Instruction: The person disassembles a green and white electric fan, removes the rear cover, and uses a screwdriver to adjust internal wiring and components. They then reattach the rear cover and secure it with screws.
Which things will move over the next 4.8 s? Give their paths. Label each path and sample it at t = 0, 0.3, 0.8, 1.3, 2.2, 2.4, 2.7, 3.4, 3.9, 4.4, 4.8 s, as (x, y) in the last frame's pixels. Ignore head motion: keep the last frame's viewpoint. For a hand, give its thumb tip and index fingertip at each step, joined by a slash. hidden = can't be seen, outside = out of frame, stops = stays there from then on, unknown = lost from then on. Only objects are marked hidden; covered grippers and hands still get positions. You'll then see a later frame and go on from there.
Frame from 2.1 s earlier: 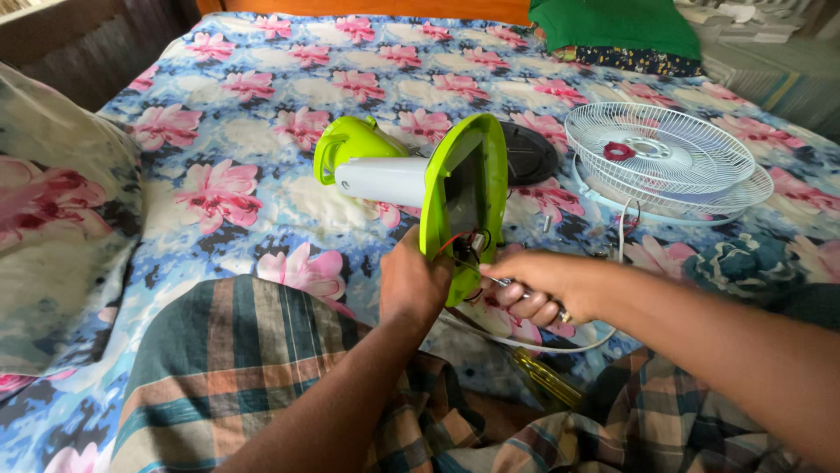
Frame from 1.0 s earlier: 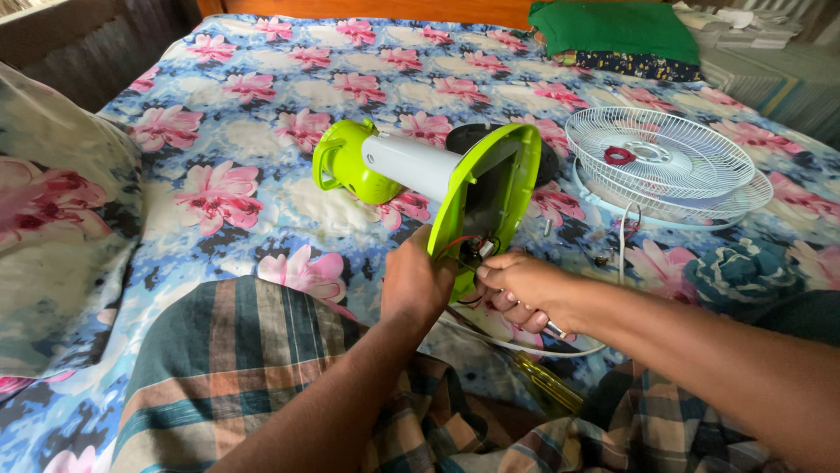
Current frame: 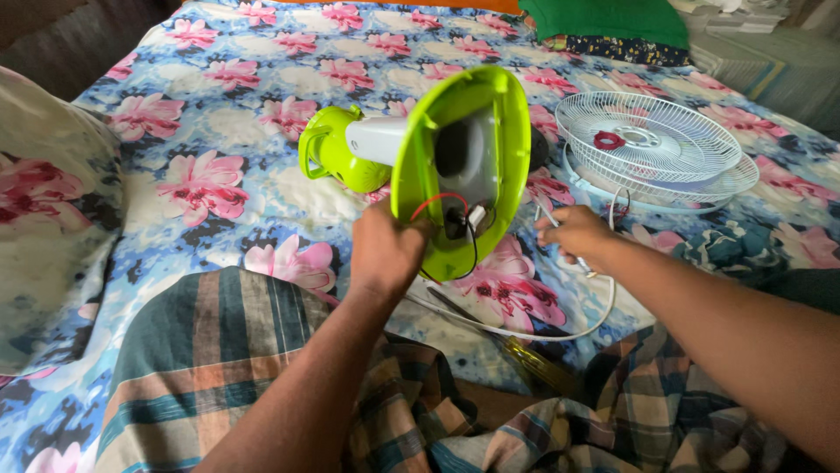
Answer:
green fan base with white column: (457, 171) (447, 134) (434, 122) (427, 126) (484, 198) (484, 201) (466, 209) (437, 221) stops
small clear-handled screwdriver: (564, 236) (539, 248) (549, 248) (557, 186) (553, 136) (553, 123) (608, 136) (544, 184) (528, 184) (526, 194) (525, 190)
left hand: (426, 223)/(420, 209) (417, 200)/(420, 192) (401, 187)/(404, 177) (413, 194)/(413, 183) (392, 168)/(353, 131) (466, 174)/(445, 125) (455, 170)/(450, 141) (446, 197)/(460, 181) (446, 202)/(458, 186) stops
right hand: (542, 237)/(537, 229) (517, 250)/(522, 242) (523, 237)/(528, 241) (555, 144)/(546, 159) (537, 154)/(538, 142) (536, 148)/(522, 136) (585, 127)/(562, 125) (512, 179)/(501, 175) (492, 185)/(488, 181) stops

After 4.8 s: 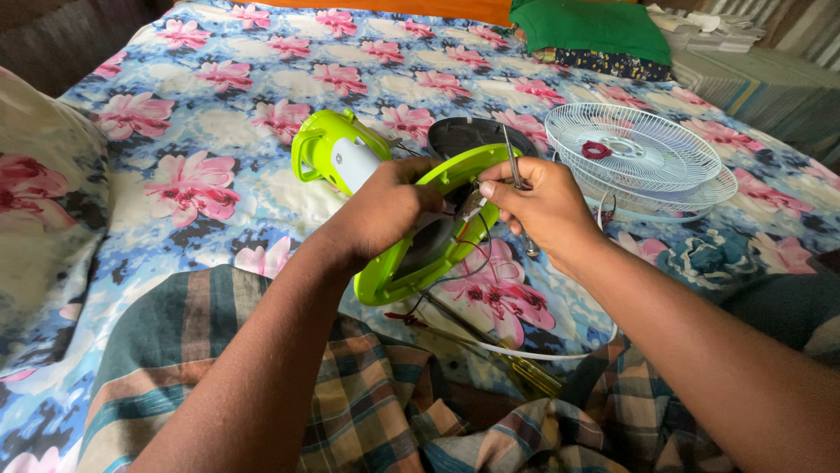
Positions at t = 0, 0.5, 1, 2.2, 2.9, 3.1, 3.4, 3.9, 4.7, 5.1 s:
green fan base with white column: (429, 223) (434, 225) (424, 217) (426, 219) (429, 221) (431, 225) (432, 226) (435, 230) (455, 236) (466, 219)
small clear-handled screwdriver: (520, 194) (523, 213) (529, 194) (524, 195) (527, 200) (537, 218) (530, 211) (538, 237) (544, 248) (573, 278)
left hand: (443, 207)/(456, 189) (449, 204)/(459, 186) (422, 189)/(437, 177) (424, 195)/(440, 176) (437, 202)/(452, 184) (442, 209)/(458, 183) (443, 213)/(461, 186) (440, 216)/(461, 186) (463, 218)/(474, 200) (462, 227)/(464, 202)
right hand: (485, 190)/(483, 185) (499, 194)/(493, 183) (531, 206)/(515, 192) (526, 207)/(513, 188) (525, 203)/(521, 208) (528, 200)/(518, 217) (526, 209)/(519, 215) (519, 215)/(503, 231) (525, 226)/(521, 247) (543, 267)/(545, 276)

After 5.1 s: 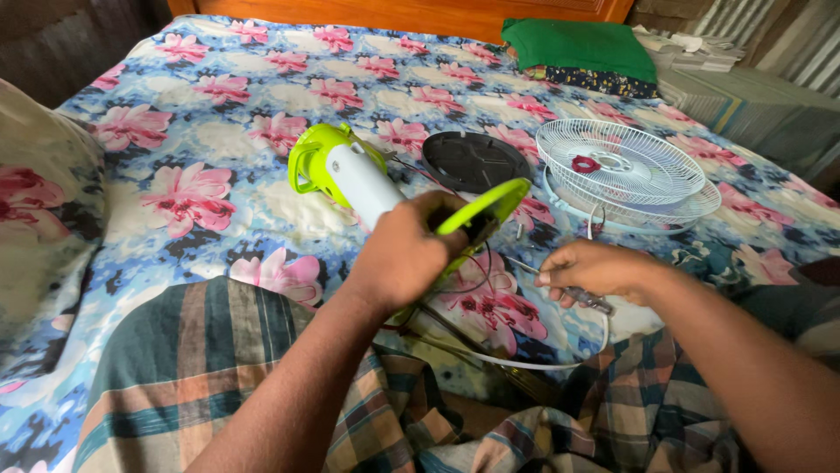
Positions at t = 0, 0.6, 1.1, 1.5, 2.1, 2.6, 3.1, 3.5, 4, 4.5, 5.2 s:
green fan base with white column: (459, 230) (398, 228) (397, 229) (397, 226) (455, 235) (458, 251) (385, 201) (354, 176) (309, 165) (329, 179) (368, 196)
small clear-handled screwdriver: (564, 288) hidden hidden hidden (554, 319) stops
white power cord: (572, 365) (572, 365) (572, 365) (572, 365) (572, 365) (572, 365) (572, 365) (572, 365) (554, 361) (556, 338) (563, 371)
left hand: (456, 238)/(458, 214) (375, 193)/(381, 198) (364, 192)/(375, 193) (363, 186)/(374, 186) (498, 258)/(495, 216) (365, 167)/(358, 192) (334, 151)/(370, 170) (313, 125)/(376, 126) (286, 116)/(352, 111) (321, 145)/(375, 143) (349, 149)/(396, 148)
right hand: (535, 277)/(537, 286) (451, 293)/(460, 258) (444, 287)/(452, 259) (441, 285)/(439, 269) (537, 177)/(513, 208) (553, 191)/(523, 200) (510, 172)/(490, 175) (441, 261)/(448, 226) (447, 273)/(442, 261) (469, 235)/(470, 223) (473, 207)/(458, 210)

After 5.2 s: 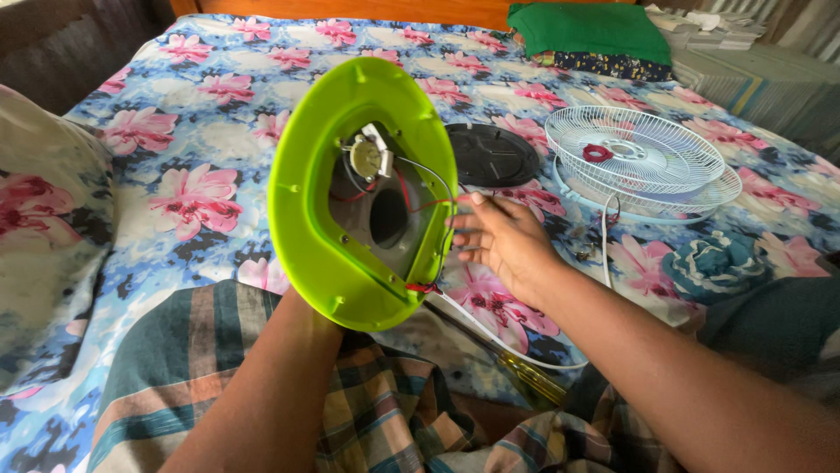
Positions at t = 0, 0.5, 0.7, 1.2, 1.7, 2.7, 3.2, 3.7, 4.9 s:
green fan base with white column: (364, 194) (392, 206) (420, 220) (424, 229) (451, 252) (452, 257) (460, 272) stops
green fan motor housing with wires: (320, 150) (320, 150) (320, 150) (320, 150) (320, 150) (331, 159) (238, 59) outside (259, 102)
left hand: (344, 146)/(394, 143) (382, 168)/(425, 170) (413, 188)/(453, 194) (374, 168)/(381, 178) (365, 151)/(378, 153) (299, 133)/(278, 136) (108, 11)/(121, 28) outside (211, 120)/(236, 101)
right hand: (476, 201)/(460, 205) (447, 236)/(445, 232) (440, 255)/(437, 250) (497, 201)/(474, 205) (530, 216)/(501, 213) (531, 232)/(506, 232) (528, 232)/(527, 234) outside/(491, 5) unknown

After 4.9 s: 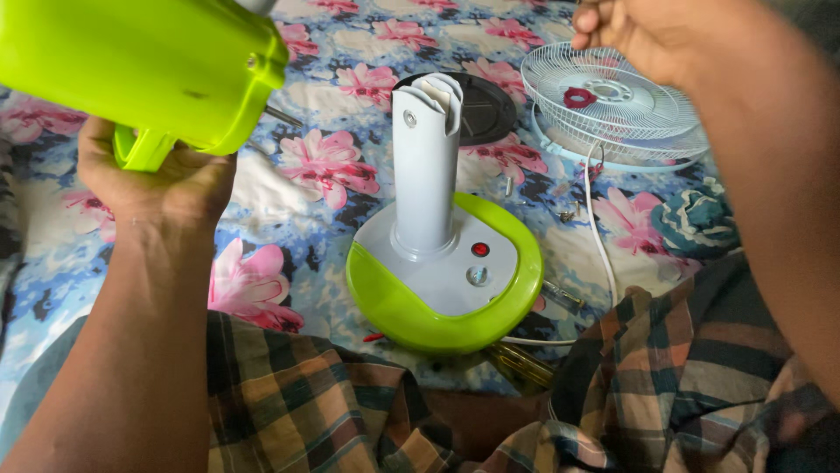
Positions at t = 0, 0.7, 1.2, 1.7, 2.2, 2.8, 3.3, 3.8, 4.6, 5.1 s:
green fan motor housing with wires: (151, 68) (126, 70) (182, 46) outside hidden outside outside outside outside outside
left hand: (106, 96)/(134, 69) (89, 97)/(120, 58) (155, 113)/(203, 88) outside unknown

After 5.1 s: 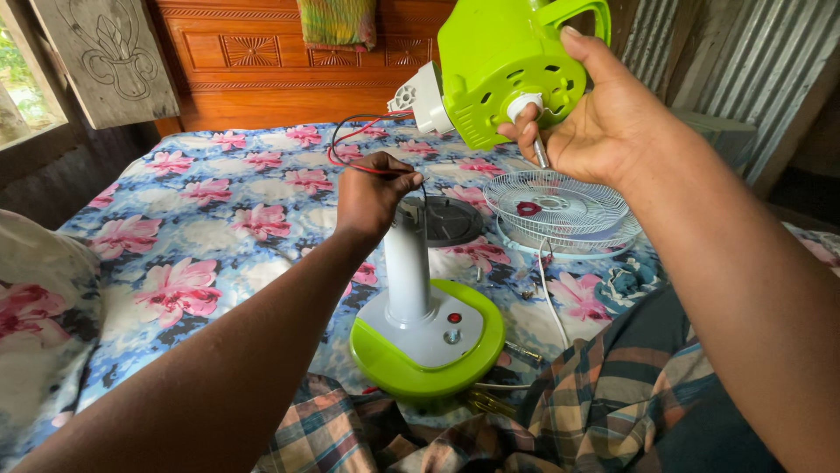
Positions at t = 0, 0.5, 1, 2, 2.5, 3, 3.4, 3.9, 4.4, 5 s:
green fan motor housing with wires: (509, 72) (508, 77) (513, 82) (522, 92) (523, 94) (522, 95) (522, 96) (528, 98) stops
left hand: (419, 180)/(410, 178) (415, 199)/(407, 199) (414, 192)/(406, 193) (414, 200)/(405, 195) (410, 194)/(398, 193) (407, 202)/(393, 201) (413, 208)/(403, 200) (418, 220)/(412, 210) (419, 224)/(404, 209) (419, 212)/(401, 205)
right hand: (569, 32)/(520, 60) (570, 38)/(519, 68) (575, 46)/(522, 73) (586, 59)/(534, 84) (587, 61)/(535, 85) (586, 65)/(533, 91) (588, 66)/(535, 91) (591, 69)/(539, 94) stops

